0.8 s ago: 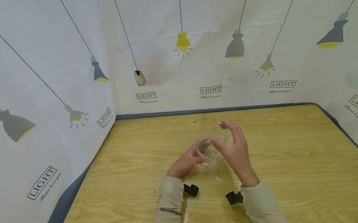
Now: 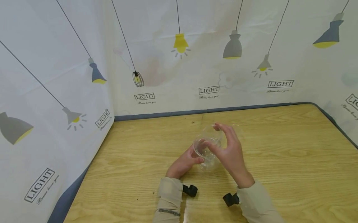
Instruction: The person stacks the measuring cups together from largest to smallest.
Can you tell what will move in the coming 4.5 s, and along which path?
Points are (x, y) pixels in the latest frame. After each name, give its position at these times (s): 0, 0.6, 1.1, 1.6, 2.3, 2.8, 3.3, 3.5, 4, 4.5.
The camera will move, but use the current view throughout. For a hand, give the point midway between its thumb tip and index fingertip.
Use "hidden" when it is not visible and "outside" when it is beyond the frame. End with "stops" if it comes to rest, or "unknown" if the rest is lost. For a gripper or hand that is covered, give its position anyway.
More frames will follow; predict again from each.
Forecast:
medium clear plastic measuring cup: (212, 139) (211, 140) (210, 142) (208, 143) (208, 145) (207, 146) stops
right hand: (209, 133) (206, 134) (206, 135) (204, 137) (203, 138) stops

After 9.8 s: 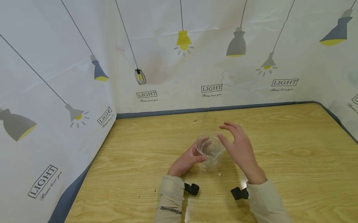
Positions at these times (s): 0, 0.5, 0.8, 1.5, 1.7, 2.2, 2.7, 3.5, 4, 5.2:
right hand: (217, 130) (225, 127) (229, 126) (235, 125) (239, 125) (240, 126) (242, 126) (238, 127) (237, 127) (237, 130)

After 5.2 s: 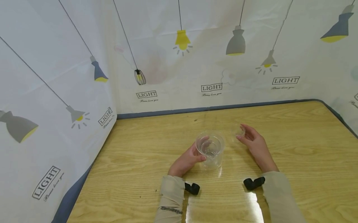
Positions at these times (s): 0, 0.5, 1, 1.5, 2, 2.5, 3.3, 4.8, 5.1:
small clear plastic measuring cup: (239, 131) (239, 131) (239, 132) (240, 133) (241, 132) (241, 129) (240, 125) (222, 132) (217, 135)
right hand: (237, 129) (237, 129) (236, 130) (237, 129) (235, 126) (235, 124) (234, 120) (216, 129) (212, 131)

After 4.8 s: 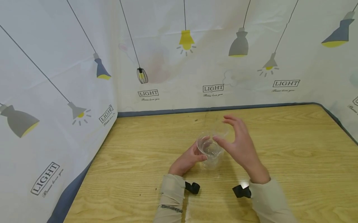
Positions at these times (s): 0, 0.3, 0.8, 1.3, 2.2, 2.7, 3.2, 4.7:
small clear plastic measuring cup: (223, 132) (219, 135) (214, 139) (212, 143) (213, 145) (213, 146) stops
right hand: (217, 129) (213, 131) (209, 134) (207, 138) (208, 142) (208, 142) (209, 142) (210, 148)

